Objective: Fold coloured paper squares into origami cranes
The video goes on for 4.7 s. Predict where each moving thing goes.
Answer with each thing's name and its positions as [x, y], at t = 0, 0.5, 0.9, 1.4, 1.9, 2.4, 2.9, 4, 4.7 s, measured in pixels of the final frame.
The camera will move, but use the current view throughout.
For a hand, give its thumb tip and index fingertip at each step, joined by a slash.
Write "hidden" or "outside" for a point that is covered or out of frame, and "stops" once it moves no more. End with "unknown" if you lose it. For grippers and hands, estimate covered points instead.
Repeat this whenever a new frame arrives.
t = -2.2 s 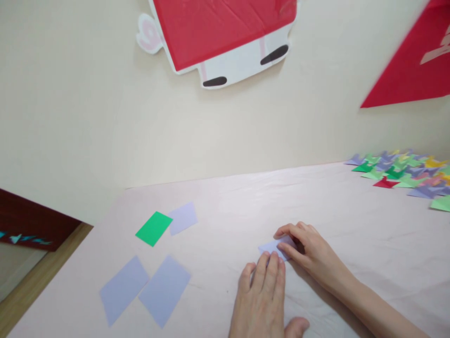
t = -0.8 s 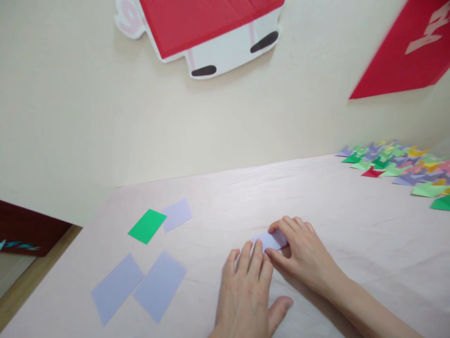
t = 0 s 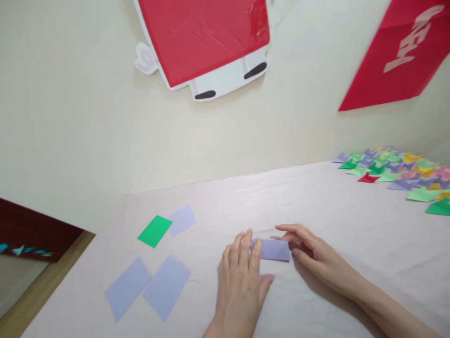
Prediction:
lavender origami paper: [271, 250] [273, 262] [269, 253] [269, 252] [267, 250] [268, 251] [268, 251] [271, 253] [270, 259]
left hand: [267, 269]/[262, 242] [255, 252]/[265, 257] [256, 280]/[269, 257] [277, 290]/[275, 259] [300, 303]/[278, 259] [299, 304]/[278, 258] [298, 302]/[279, 259] [286, 305]/[268, 268] [263, 280]/[258, 245]
right hand: [294, 247]/[275, 230] [296, 260]/[279, 263] [285, 256]/[285, 263] [279, 240]/[285, 249] [278, 240]/[284, 248] [278, 240]/[283, 248] [279, 240]/[283, 247] [282, 250]/[272, 238] [279, 255]/[277, 256]

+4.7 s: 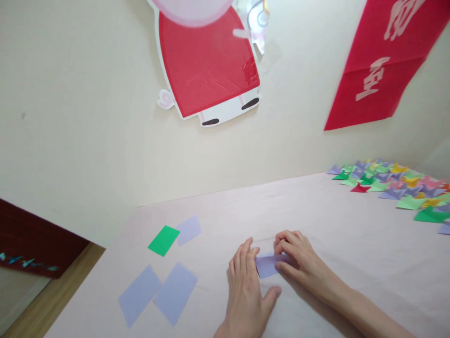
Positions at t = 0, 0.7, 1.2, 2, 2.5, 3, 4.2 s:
lavender origami paper: [271, 265] [261, 234] [259, 235] [260, 222] [255, 223] [259, 217] [263, 219]
left hand: [265, 286]/[259, 251] [251, 227]/[248, 232] [262, 236]/[249, 215] [261, 221]/[260, 218] [256, 219]/[255, 219] [261, 221]/[261, 227] [261, 224]/[262, 226]
right hand: [278, 261]/[277, 261] [273, 230]/[272, 217] [272, 233]/[266, 230] [266, 217]/[263, 221] [263, 219]/[262, 224] [267, 217]/[268, 223] [264, 221]/[262, 222]

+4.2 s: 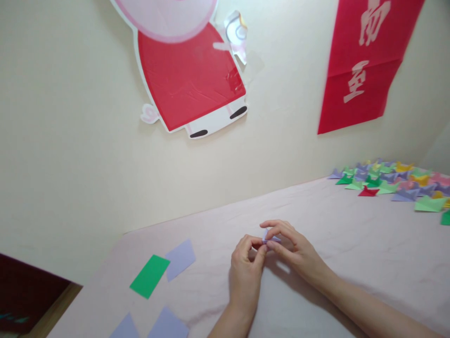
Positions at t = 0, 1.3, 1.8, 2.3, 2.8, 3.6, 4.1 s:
lavender origami paper: [267, 238] [267, 252] [268, 252] [269, 245] [275, 244] [276, 258] [274, 261]
left hand: [265, 245]/[267, 248] [262, 241]/[263, 246] [269, 247]/[271, 253] [268, 246]/[269, 253] [269, 251]/[270, 260] [273, 287]/[281, 269] [271, 295]/[278, 274]
right hand: [268, 241]/[266, 243] [269, 243]/[270, 242] [265, 243]/[266, 246] [269, 235]/[270, 239] [271, 234]/[272, 242] [280, 245]/[273, 249] [280, 261]/[279, 269]

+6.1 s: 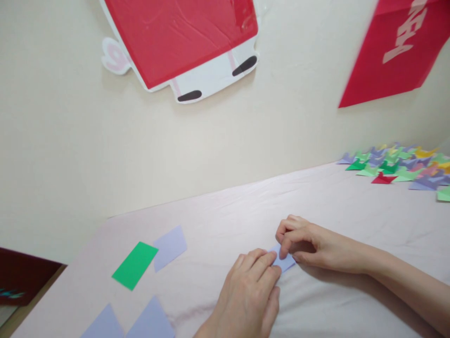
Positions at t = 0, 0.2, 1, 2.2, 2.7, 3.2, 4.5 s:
lavender origami paper: [283, 259] [283, 259] [280, 262] [282, 262] [280, 259] [284, 257] [283, 273]
right hand: [295, 256]/[284, 264] [296, 255]/[285, 265] [276, 254]/[287, 259] [281, 248]/[282, 253] [286, 259]/[280, 254] [297, 249]/[278, 245] [302, 270]/[284, 264]

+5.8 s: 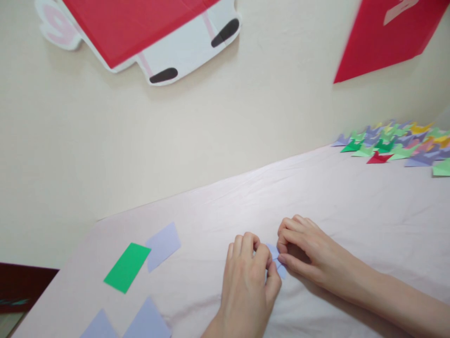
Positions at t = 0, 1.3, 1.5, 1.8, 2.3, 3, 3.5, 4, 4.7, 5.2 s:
lavender origami paper: [276, 260] [278, 260] [279, 263] [280, 263] [274, 265] [273, 261] [273, 266] [278, 268] [279, 249] [275, 250]
left hand: [266, 263]/[272, 268] [263, 264]/[274, 262] [264, 262]/[274, 260] [262, 264]/[273, 262] [264, 269]/[272, 258] [267, 269]/[272, 247] [266, 260]/[271, 250] [273, 266]/[274, 272] [270, 275]/[282, 265] [272, 275]/[281, 268]
right hand: [280, 253]/[284, 259] [285, 259]/[278, 259] [289, 257]/[278, 258] [294, 252]/[279, 257] [288, 254]/[279, 258] [283, 259]/[278, 253] [281, 265]/[273, 251] [275, 268]/[277, 262] [287, 252]/[288, 260] [281, 246]/[286, 251]

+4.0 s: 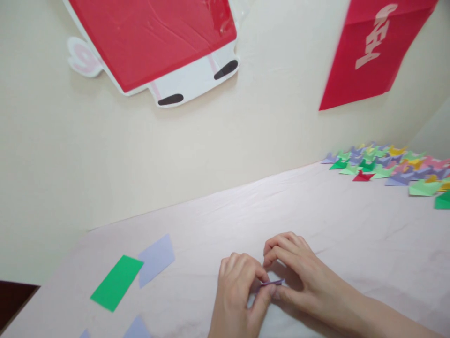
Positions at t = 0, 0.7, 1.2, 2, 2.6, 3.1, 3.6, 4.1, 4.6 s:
lavender origami paper: [271, 284] [272, 265] [269, 265] [268, 264] [269, 265] [270, 266] [276, 263] [274, 271] [265, 278]
left hand: [266, 282]/[267, 289] [263, 292]/[275, 281] [265, 291]/[274, 284] [270, 291]/[277, 276] [272, 293]/[275, 282] [271, 293]/[276, 282] [266, 287]/[274, 280] [270, 290]/[275, 284] [262, 282]/[263, 275]
right hand: [269, 284]/[270, 278] [280, 268]/[281, 276] [275, 261]/[279, 267] [275, 258]/[279, 266] [277, 257]/[279, 265] [282, 264]/[272, 260] [291, 254]/[279, 254] [275, 255]/[274, 251] [276, 272]/[273, 279]

